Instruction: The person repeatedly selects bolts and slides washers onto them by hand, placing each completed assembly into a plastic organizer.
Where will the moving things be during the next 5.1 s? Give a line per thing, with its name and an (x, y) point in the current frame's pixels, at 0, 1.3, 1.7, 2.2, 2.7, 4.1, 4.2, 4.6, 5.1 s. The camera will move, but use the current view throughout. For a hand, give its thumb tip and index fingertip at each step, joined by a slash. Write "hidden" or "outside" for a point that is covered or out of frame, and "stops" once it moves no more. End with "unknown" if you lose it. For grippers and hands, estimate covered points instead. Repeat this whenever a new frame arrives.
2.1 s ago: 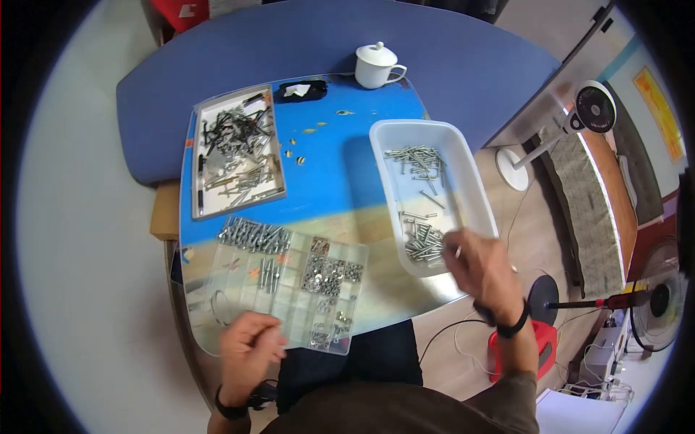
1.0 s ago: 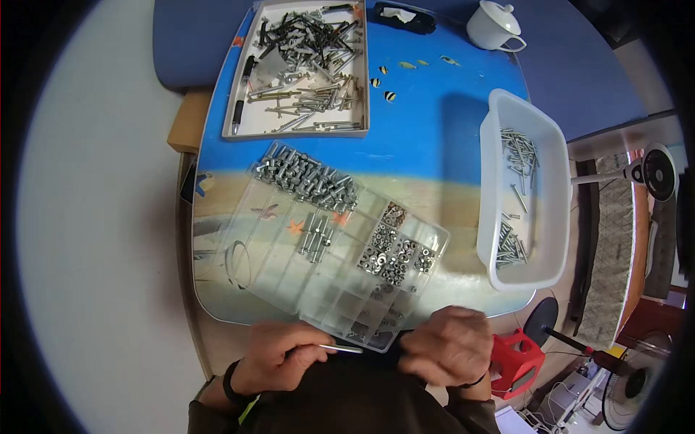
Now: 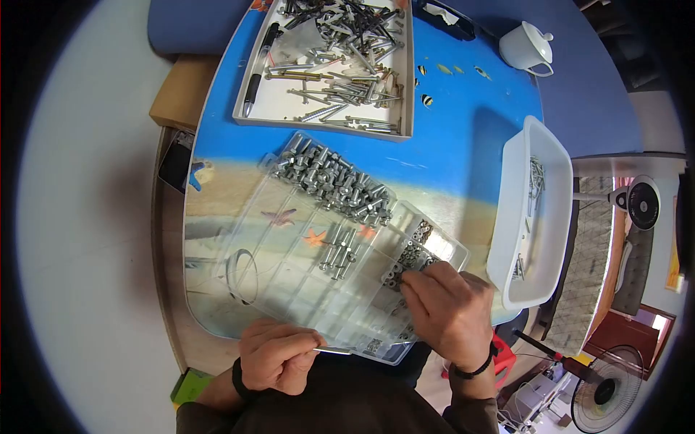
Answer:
long silver bolt: (331, 349) (380, 390) (394, 397) (399, 391) (409, 385) (376, 359) (376, 360) (381, 357) (416, 396)
small metal washer: hidden (407, 386) (413, 393) (416, 387) (394, 393) (354, 359) (355, 360) hidden hidden
small silver nut: hidden hidden hidden hidden hidden hidden hidden (445, 312) (438, 391)
left hand: (311, 345)/(309, 342) (358, 405)/(365, 400) (374, 412)/(380, 406) (382, 402)/(385, 397) (390, 398)/(387, 393) (350, 362)/(350, 357) (351, 363)/(351, 357) (358, 363)/(356, 358) (394, 406)/(393, 402)
right hand: (413, 290)/(412, 282) (420, 388)/(416, 382) (420, 393)/(420, 390) (415, 392)/(416, 380) (395, 397)/(393, 385) (433, 301)/(431, 288) (433, 301)/(432, 289) (441, 319)/(451, 312) (446, 391)/(443, 376)

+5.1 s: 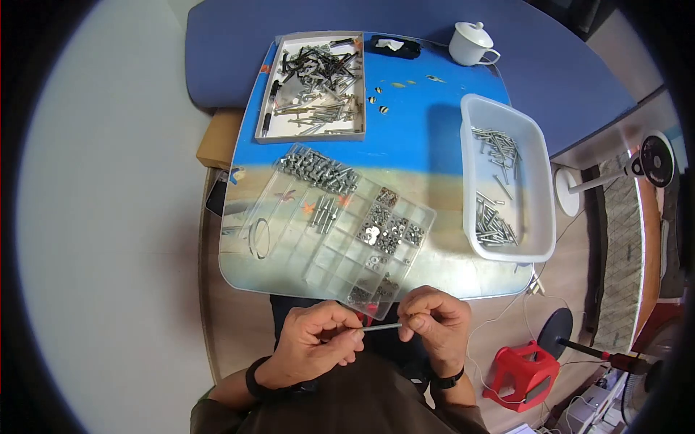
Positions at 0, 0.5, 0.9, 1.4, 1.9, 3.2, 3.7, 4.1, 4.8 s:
long silver bolt: (380, 327) (406, 352) (404, 355) (392, 359) (395, 350) (400, 353) (395, 354) (391, 357) (397, 350)
small silver nut: (403, 324) (431, 349) (423, 354) (408, 359) (411, 349) hidden hidden hidden (406, 350)
left hand: (357, 333)/(357, 330) (383, 359)/(382, 358) (383, 360)/(384, 363) (373, 361)/(370, 365) (375, 356)/(376, 357) (390, 356)/(389, 354) (386, 355)/(380, 361) (384, 354)/(379, 364) (389, 351)/(384, 352)
right hand: (408, 321)/(409, 312) (428, 357)/(432, 345) (419, 360)/(422, 349) (403, 368)/(410, 354) (404, 358)/(414, 347) (403, 359)/(412, 349) (401, 359)/(404, 349) (396, 360)/(401, 354) (398, 361)/(401, 347)

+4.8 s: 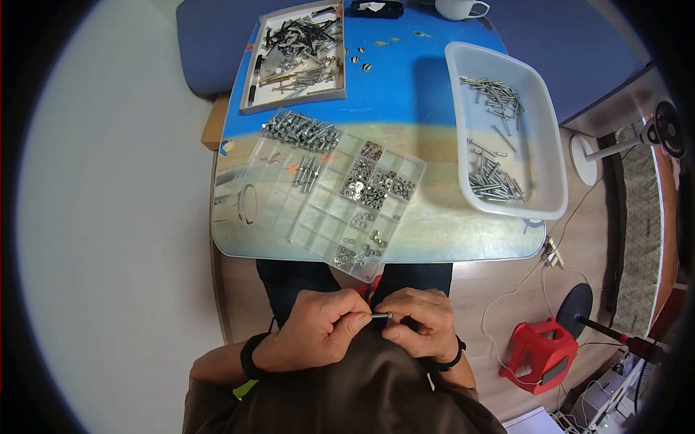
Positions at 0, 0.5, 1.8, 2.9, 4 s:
long silver bolt: (379, 316) (377, 313) (363, 324) (343, 316) (339, 314)
small silver nut: (390, 316) hidden hidden hidden (354, 316)
left hand: (369, 316)/(364, 317) (366, 309)/(360, 321) (350, 324)/(348, 324) (336, 317)/(332, 316) (323, 316)/(319, 314)
right hand: (381, 328)/(384, 312) (378, 317)/(382, 303) (366, 306)/(368, 295) (345, 318)/(348, 315) (344, 307)/(359, 307)

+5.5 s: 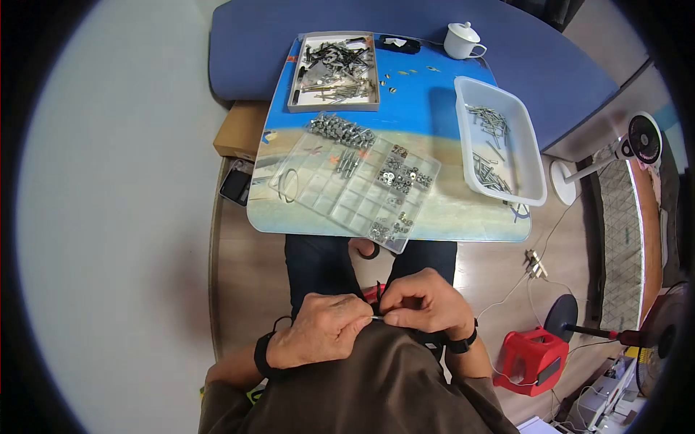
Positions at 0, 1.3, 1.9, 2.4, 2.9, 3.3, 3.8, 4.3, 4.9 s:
long silver bolt: (377, 317) (384, 301) (388, 291) (327, 160) (337, 154) (337, 156) (338, 161) stops
left hand: (366, 317)/(366, 317) (377, 296)/(379, 299) (371, 289)/(373, 290) (312, 170)/(312, 170) (331, 158)/(325, 158) (329, 167)/(327, 162) (329, 170)/(328, 162) (308, 189)/(306, 170) (325, 202)/(322, 182)
right hand: (386, 309)/(391, 306) (391, 293)/(391, 288) (384, 270)/(389, 267) (417, 267)/(419, 263) (434, 257)/(435, 256) (435, 257)/(435, 256) (434, 257)/(433, 256) (512, 186)/(513, 181) (497, 169)/(498, 168)

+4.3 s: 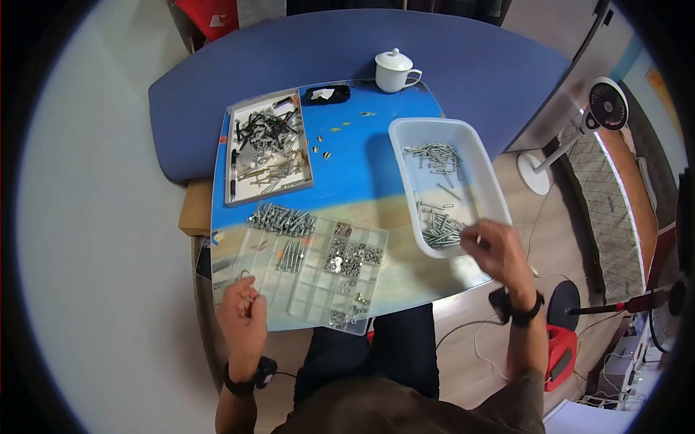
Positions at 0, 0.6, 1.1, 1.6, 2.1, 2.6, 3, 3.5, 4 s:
long silver bolt: hidden hidden (447, 206) (385, 311) (322, 327) (279, 304) stops
left hand: (258, 298)/(252, 280) (278, 307)/(269, 291) (284, 308)/(279, 296) (354, 331)/(355, 312) (316, 333)/(317, 327) (280, 304)/(273, 301) stops
right hand: (467, 244)/(467, 238) (450, 219)/(452, 217) (450, 211)/(453, 211) (386, 312)/(383, 310) (351, 312)/(357, 305) (340, 260)/(333, 254) (336, 266)/(333, 258) (332, 262)/(326, 257) (344, 266)/(333, 256)

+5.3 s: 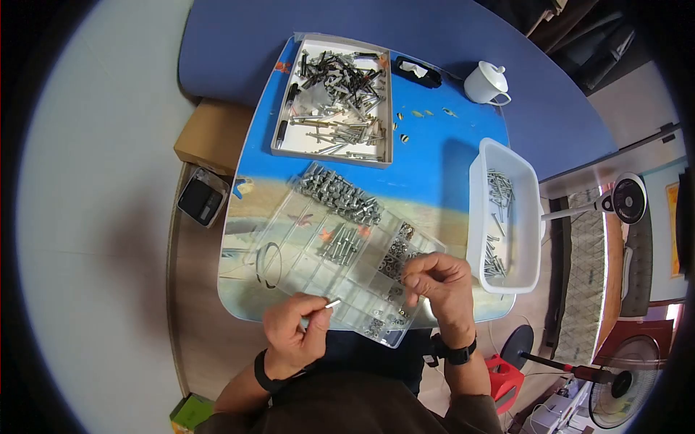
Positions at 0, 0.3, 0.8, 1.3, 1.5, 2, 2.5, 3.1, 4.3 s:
long silver bolt: (331, 304) (381, 339) (401, 354) (401, 351) (404, 350) (403, 353) (399, 356) (369, 328) (361, 322)
small metal washer: (404, 279) (396, 323) (413, 351) (408, 345) (409, 347) (399, 356) hidden hidden hidden
left hand: (328, 308)/(323, 303) (373, 350)/(372, 346) (393, 364)/(392, 363) (396, 358)/(395, 357) (395, 355)/(394, 355) (392, 355)/(386, 359) (388, 354)/(383, 358) (360, 330)/(362, 325) (345, 326)/(347, 320)
right hand: (406, 279)/(406, 271) (401, 324)/(404, 318) (416, 352)/(418, 353) (410, 349)/(408, 340) (408, 355)/(402, 345) (400, 362)/(402, 353) (392, 359)/(395, 352) (432, 290)/(433, 275) (410, 279)/(412, 269)

